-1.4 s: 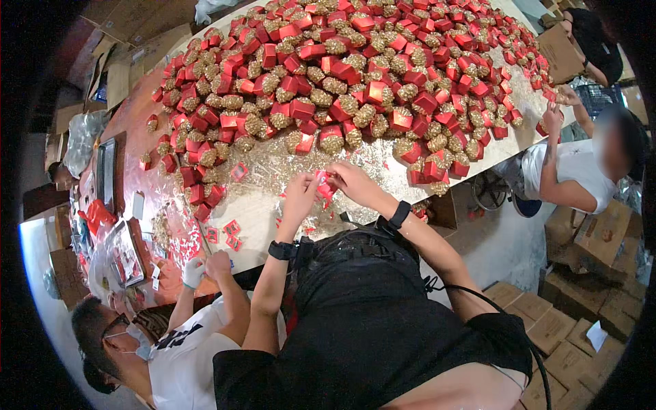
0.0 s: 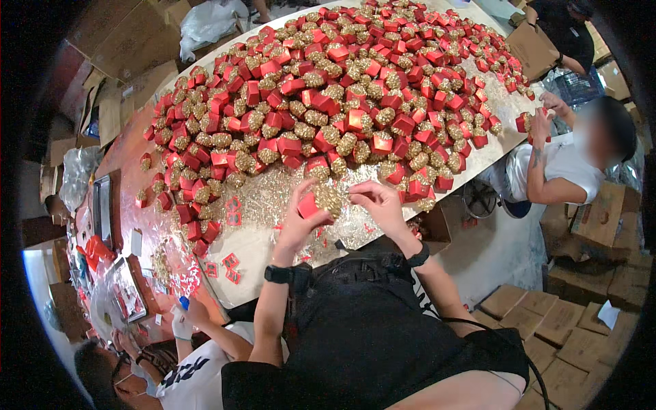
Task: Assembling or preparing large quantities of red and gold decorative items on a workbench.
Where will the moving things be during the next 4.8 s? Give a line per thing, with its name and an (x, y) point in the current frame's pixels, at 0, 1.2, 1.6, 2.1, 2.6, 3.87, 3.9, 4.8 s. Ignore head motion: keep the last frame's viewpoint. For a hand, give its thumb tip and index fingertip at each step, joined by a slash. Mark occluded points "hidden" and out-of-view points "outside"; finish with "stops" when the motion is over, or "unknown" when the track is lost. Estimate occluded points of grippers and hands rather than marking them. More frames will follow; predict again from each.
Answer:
red and gold pinecone ornament: (320, 202) (358, 217) (421, 232) hidden hidden hidden hidden hidden
red and gold pinecone ornament: (318, 168) (318, 168) (320, 164) (288, 221) (289, 222) (334, 194) (334, 194) (328, 200)
small red paper tag: (350, 191) (387, 211) hidden hidden hidden hidden hidden hidden
left hand: (328, 213)/(317, 181) (357, 219)/(354, 191) (328, 177)/(319, 156) (290, 209)/(283, 214) (298, 212)/(279, 218) (342, 190)/(319, 182) (342, 190)/(319, 182) (331, 201)/(309, 188)
right hand: (354, 197)/(350, 191) (387, 222)/(386, 216) (436, 254)/(439, 249) (330, 224)/(325, 217) (332, 209)/(324, 208) (364, 185)/(361, 177) (364, 186)/(361, 178) (358, 191)/(354, 178)

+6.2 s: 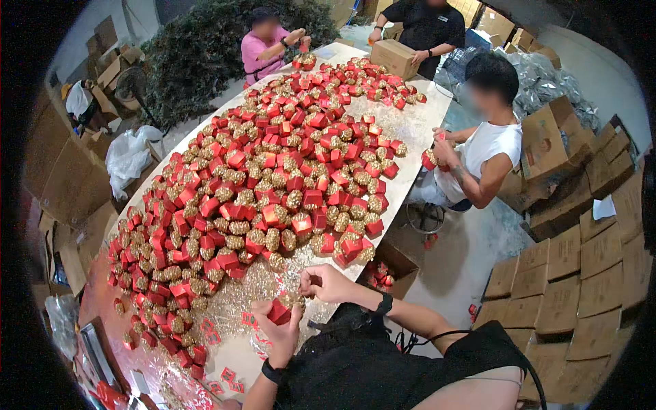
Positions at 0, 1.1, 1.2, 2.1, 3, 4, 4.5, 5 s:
red and gold pinecone ornament: hidden hidden hidden hidden hidden (277, 291) (282, 300) (296, 297)
left hand: (296, 306)/(271, 305) (259, 317)/(250, 312) (262, 319)/(256, 318) (263, 305)/(261, 301) (292, 297)/(261, 273) (288, 294)/(268, 286) (296, 305)/(273, 295) (310, 301)/(288, 292)
right hand: (308, 288)/(308, 289) (323, 291)/(325, 288) (311, 298)/(312, 295) (278, 297)/(270, 288) (290, 288)/(287, 289) (298, 274)/(295, 268) (291, 284)/(288, 279) (310, 278)/(305, 277)

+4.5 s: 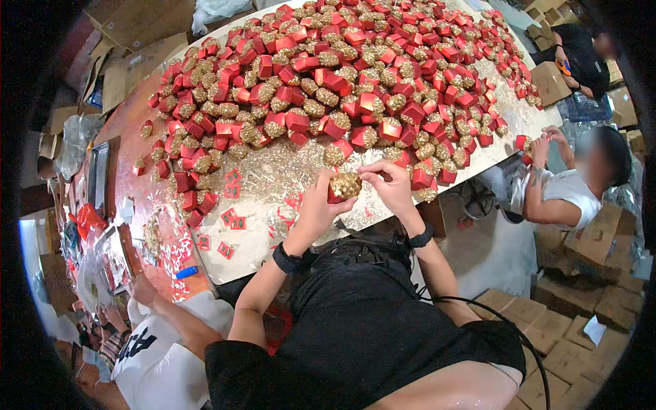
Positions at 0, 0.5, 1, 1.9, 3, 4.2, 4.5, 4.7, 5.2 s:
red and gold pinecone ornament: (343, 187) (359, 191) (361, 191) hidden hidden hidden hidden hidden hidden
left hand: (354, 199)/(336, 176) (370, 204)/(353, 182) (367, 208)/(355, 180) (257, 215)/(254, 215) (334, 170)/(333, 164) (320, 161)/(333, 164) (322, 162)/(327, 161) (329, 168)/(330, 157) (336, 180)/(335, 160)
right hand: (363, 175)/(363, 170) (383, 181)/(381, 178) (383, 184)/(381, 184) (401, 225)/(402, 220) (349, 184)/(344, 178) (356, 165)/(354, 157) (349, 157)/(348, 152) (352, 154)/(352, 152) (357, 162)/(355, 156)

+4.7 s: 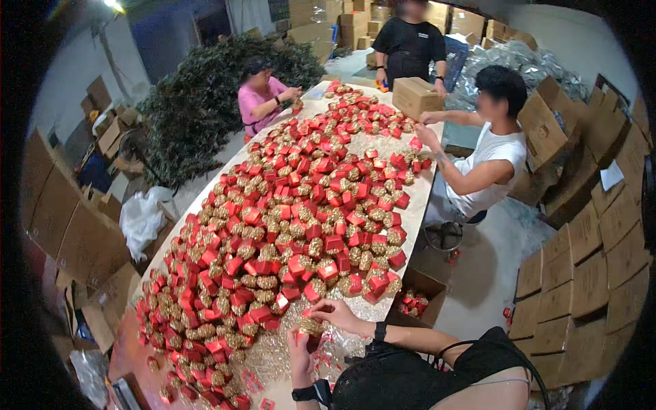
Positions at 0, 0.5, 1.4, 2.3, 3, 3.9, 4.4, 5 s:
red and gold pinecone ornament: (309, 333) (311, 331) (318, 340) (322, 356) (329, 363) (347, 341) (360, 339) (358, 339)
left hand: (306, 334)/(301, 325) (317, 338)/(305, 325) (334, 345)/(308, 329) (332, 362)/(312, 347) (338, 369)/(317, 355) (353, 360)/(338, 342) (371, 351)/(357, 335) (368, 348)/(353, 330)
right hand: (313, 314)/(312, 312) (320, 317)/(316, 313) (327, 321)/(325, 321) (336, 343)/(328, 338) (344, 344)/(339, 344) (362, 334)/(358, 332) (375, 329)/(370, 328) (372, 328)/(369, 324)

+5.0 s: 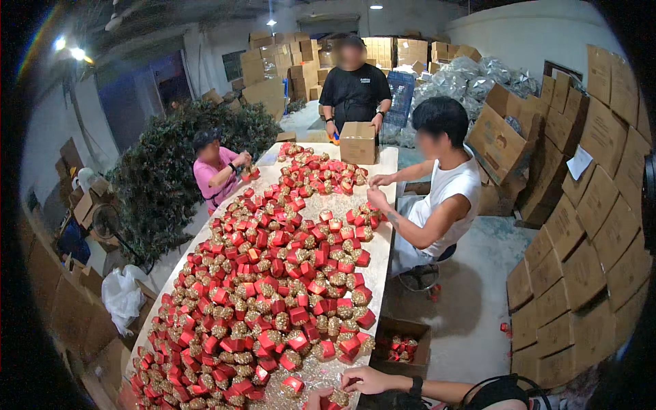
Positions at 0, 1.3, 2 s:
red and gold pinecone ornament: hidden (263, 394) (297, 396)
left hand: (347, 407)/(329, 393) (275, 395)/(258, 389) (300, 409)/(280, 405)
right hand: (348, 388)/(344, 385) (344, 401)/(345, 396) (323, 384)/(312, 380)

